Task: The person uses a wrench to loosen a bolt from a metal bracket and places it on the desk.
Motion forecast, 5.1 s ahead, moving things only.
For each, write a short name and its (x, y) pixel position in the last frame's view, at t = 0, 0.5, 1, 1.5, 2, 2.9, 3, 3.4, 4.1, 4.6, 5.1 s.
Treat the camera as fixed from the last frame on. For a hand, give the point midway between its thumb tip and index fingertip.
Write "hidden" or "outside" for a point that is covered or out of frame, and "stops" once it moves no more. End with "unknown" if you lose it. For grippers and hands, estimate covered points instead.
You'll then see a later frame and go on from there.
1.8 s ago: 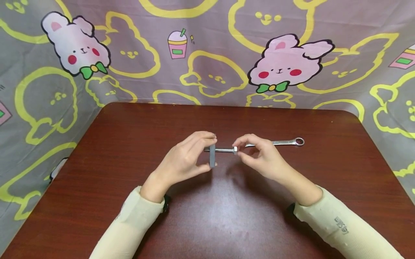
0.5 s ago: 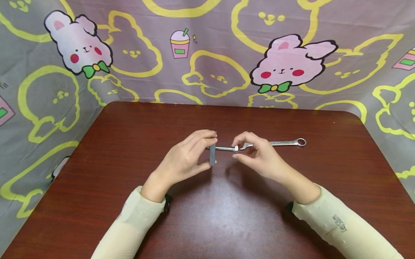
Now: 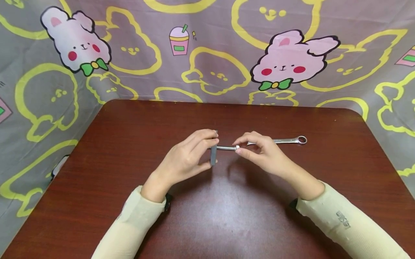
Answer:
right hand: (235, 149) (235, 153) (236, 153) (236, 147) (235, 148) (238, 145) (237, 146) (236, 148) (236, 145) stops

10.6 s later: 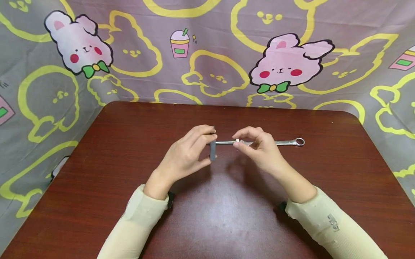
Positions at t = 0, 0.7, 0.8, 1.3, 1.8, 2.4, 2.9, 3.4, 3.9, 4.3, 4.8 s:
gray metal bracket: (213, 150) (213, 149) (212, 149) (212, 150) (213, 150) (216, 156) (216, 157) (214, 162) stops
silver hex bolt: (228, 143) (228, 142) (227, 142) (227, 143) (228, 145) (232, 150) (232, 153) (229, 157) stops
left hand: (212, 146) (211, 145) (212, 145) (212, 146) (213, 147) (216, 153) (217, 156) (215, 161) stops
right hand: (234, 142) (237, 140) (238, 140) (237, 144) (238, 146) (242, 154) (242, 156) (240, 162) (239, 166) (239, 165) (240, 161)

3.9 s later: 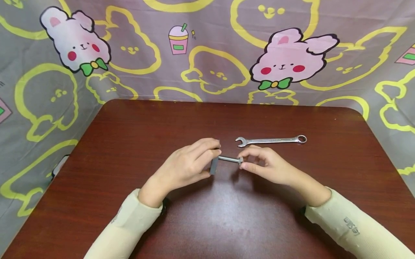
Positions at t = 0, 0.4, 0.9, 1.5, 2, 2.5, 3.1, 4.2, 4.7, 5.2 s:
gray metal bracket: (214, 164) (214, 163) (214, 162) (211, 157) stops
silver hex bolt: (230, 160) (231, 159) (230, 157) (227, 150) (227, 149) (229, 149) (231, 154) stops
left hand: (215, 162) (215, 162) (215, 160) (211, 153) (212, 153) (213, 153) (216, 157) stops
right hand: (240, 165) (240, 164) (241, 160) (240, 152) (240, 153) (243, 151) (243, 155) (242, 152) (239, 152) (241, 156)

